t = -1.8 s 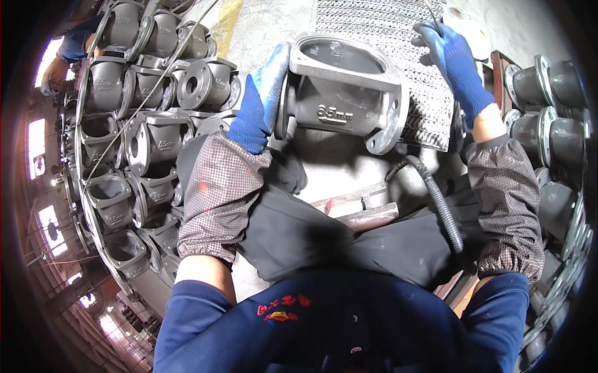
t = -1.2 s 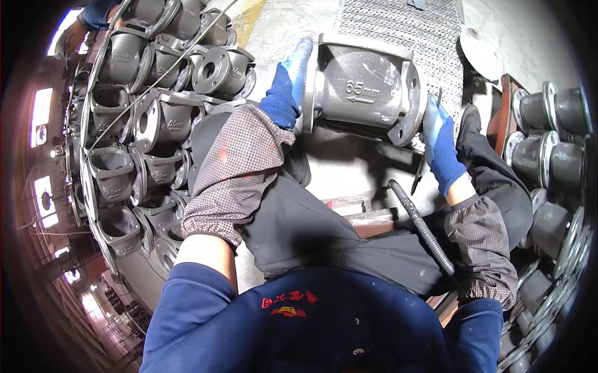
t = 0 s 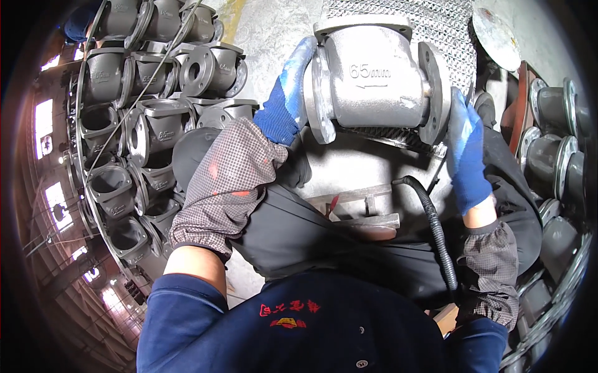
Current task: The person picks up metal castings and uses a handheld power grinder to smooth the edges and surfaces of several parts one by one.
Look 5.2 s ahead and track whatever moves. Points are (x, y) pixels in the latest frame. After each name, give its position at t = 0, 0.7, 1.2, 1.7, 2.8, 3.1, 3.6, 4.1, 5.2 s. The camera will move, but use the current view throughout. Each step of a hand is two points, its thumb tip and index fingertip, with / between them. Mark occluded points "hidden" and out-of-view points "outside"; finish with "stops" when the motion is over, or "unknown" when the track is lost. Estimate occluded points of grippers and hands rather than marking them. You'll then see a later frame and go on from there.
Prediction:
grey flanged 65mm valve casting: (374, 77) (375, 91) (378, 95) (376, 96) (375, 99) stops
flat metal file with taped handle: (439, 168) (383, 201) (364, 157) (340, 154) (354, 158) (341, 144) (332, 119) (329, 109) (328, 103)
left hand: (308, 38)/(335, 43) (303, 56)/(330, 58) (300, 63)/(331, 71) (298, 67)/(324, 65) (300, 70)/(327, 77) (302, 71)/(329, 77) (306, 72)/(333, 70) (307, 75)/(325, 68) (322, 95)/(317, 69)
right hand: (457, 93)/(447, 87) (376, 236)/(370, 209) (365, 182)/(363, 151) (340, 180)/(336, 165) (361, 170)/(345, 161) (344, 154)/(339, 138) (335, 146)/(336, 123) (339, 146)/(339, 127) (335, 158)/(341, 133)

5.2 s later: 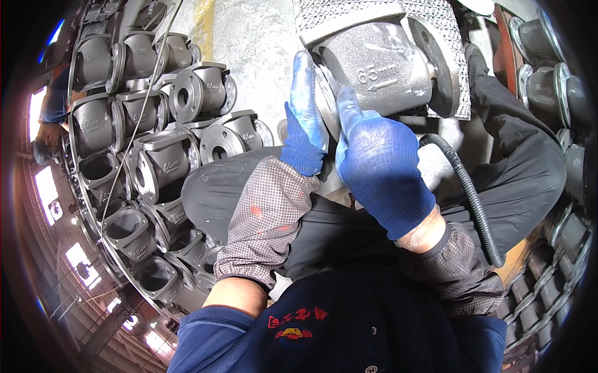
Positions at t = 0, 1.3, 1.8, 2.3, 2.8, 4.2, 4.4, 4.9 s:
flat metal file with taped handle: (332, 86) (342, 100) (343, 99) (332, 83) (331, 82) (329, 84) stops
left hand: (322, 80)/(310, 58) (301, 67)/(318, 56) (301, 59)/(330, 54) (297, 66)/(308, 53) (301, 67)/(324, 58) (299, 70)/(312, 56) (304, 69)/(321, 61) (297, 64)/(318, 55)
right hand: (353, 139)/(352, 112) (359, 124)/(349, 98) (358, 126)/(350, 97) (356, 129)/(349, 100) (351, 140)/(351, 116) (349, 144)/(345, 122) (350, 142)/(343, 119) (348, 141)/(340, 118)

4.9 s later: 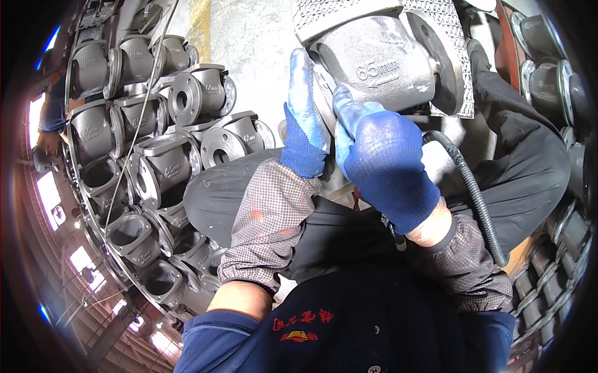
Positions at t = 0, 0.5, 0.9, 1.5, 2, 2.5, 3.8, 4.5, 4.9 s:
flat metal file with taped handle: (328, 82) (333, 81) (329, 82) (334, 85) (333, 83) (332, 82) (401, 173) (421, 145) (409, 159)
left hand: (297, 66)/(318, 55) (299, 65)/(316, 53) (302, 68)/(315, 57) (303, 70)/(319, 62) (300, 68)/(328, 67) (303, 65)/(330, 69) (306, 68)/(344, 72) (324, 84)/(352, 80) (301, 75)/(330, 83)
right hand: (351, 145)/(342, 122) (354, 141)/(344, 117) (363, 135)/(350, 108) (363, 127)/(350, 97) (353, 147)/(356, 117) (368, 118)/(351, 98) (366, 119)/(358, 104) (363, 114)/(352, 92) (375, 111)/(363, 85)

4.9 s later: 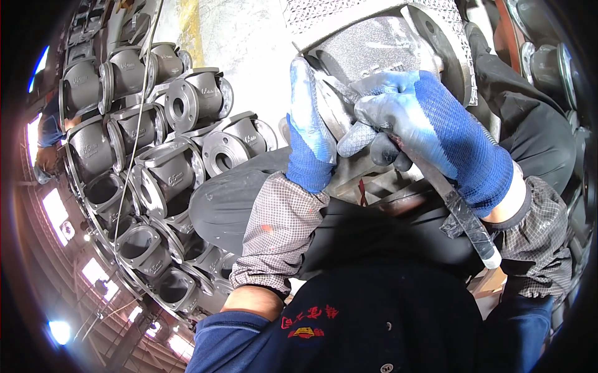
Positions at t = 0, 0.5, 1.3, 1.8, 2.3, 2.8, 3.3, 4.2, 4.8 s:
grey flanged 65mm valve casting: (385, 65) (388, 67) (387, 66) (386, 67) (385, 68) (378, 59) (369, 48) (367, 48) (380, 57)
flat metal file with taped handle: (416, 159) (405, 178) (400, 179) (391, 151) (383, 164) (489, 67) outside outside (468, 19)
left hand: (296, 74)/(328, 79) (298, 69)/(329, 73) (296, 73)/(331, 67) (294, 67)/(330, 67) (298, 72)/(308, 59) (284, 47)/(317, 43) (308, 40)/(281, 37) (224, 24)/(224, 29) (313, 55)/(320, 43)
right hand: (377, 110)/(362, 82) (363, 116)/(352, 101) (364, 117)/(348, 111) (374, 135)/(369, 102) (368, 154)/(363, 124) (473, 4)/outside outside (408, 1)/outside (457, 36)/(446, 23)

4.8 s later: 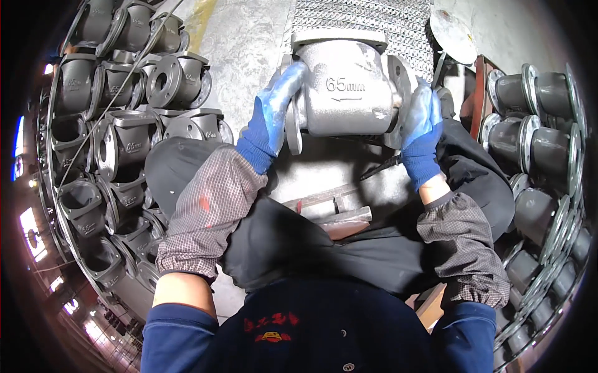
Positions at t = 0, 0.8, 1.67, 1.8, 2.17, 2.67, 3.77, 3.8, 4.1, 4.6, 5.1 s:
grey flanged 65mm valve casting: (347, 90) (315, 81) (336, 119) (326, 116) (305, 117) (314, 104) stops
flat metal file with taped handle: (435, 78) (403, 78) (396, 160) (389, 156) (385, 132) hidden hidden hidden hidden hidden hidden
handheld pneumatic grinder with ribbed hose: (383, 167) (383, 167) (383, 167) (383, 167) (383, 167) (383, 167) (346, 171) (341, 172) (303, 180) (265, 164) (294, 145)
left hand: (294, 74)/(304, 67) (260, 55)/(273, 42) (283, 64)/(289, 45) (265, 57)/(280, 55) (241, 66)/(261, 67) (255, 49)/(270, 53) (224, 96)/(243, 103) (227, 109)/(250, 119) (240, 129)/(296, 129) (242, 114)/(284, 129) (287, 109)/(318, 106)
right hand: (420, 91)/(415, 79) (397, 69)/(387, 66) (380, 106)/(376, 87) (377, 103)/(375, 82) (376, 91)/(369, 84) (413, 63)/(402, 58) (368, 186)/(368, 178) (369, 189)/(366, 178) (322, 214)/(314, 182) (265, 164)/(261, 191) (288, 199)/(287, 162)

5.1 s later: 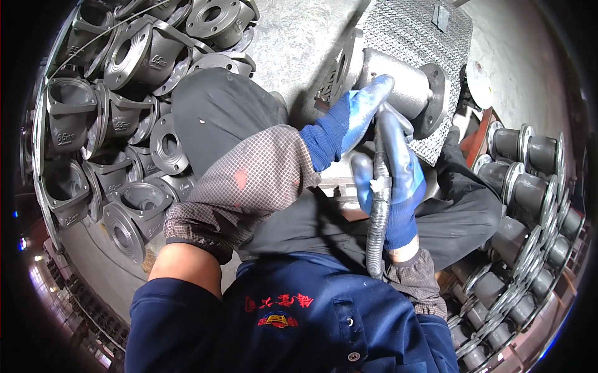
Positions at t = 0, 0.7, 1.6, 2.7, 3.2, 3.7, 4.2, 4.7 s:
handheld pneumatic grinder with ribbed hose: (382, 110) (361, 94) (382, 109) (347, 128) (350, 129) (348, 127) (359, 128) (374, 128)
left hand: (386, 79)/(397, 90) (348, 78)/(367, 84) (376, 94)/(387, 100) (355, 102)/(366, 126) (358, 109)/(367, 130) (359, 108)/(370, 132) (366, 107)/(381, 133) (386, 89)/(405, 116)
right hand: (359, 156)/(393, 117) (354, 112)/(368, 70) (394, 141)/(398, 113) (346, 164)/(359, 133) (350, 165)/(362, 138) (344, 165)/(361, 130) (365, 168)/(375, 136) (411, 139)/(388, 134)

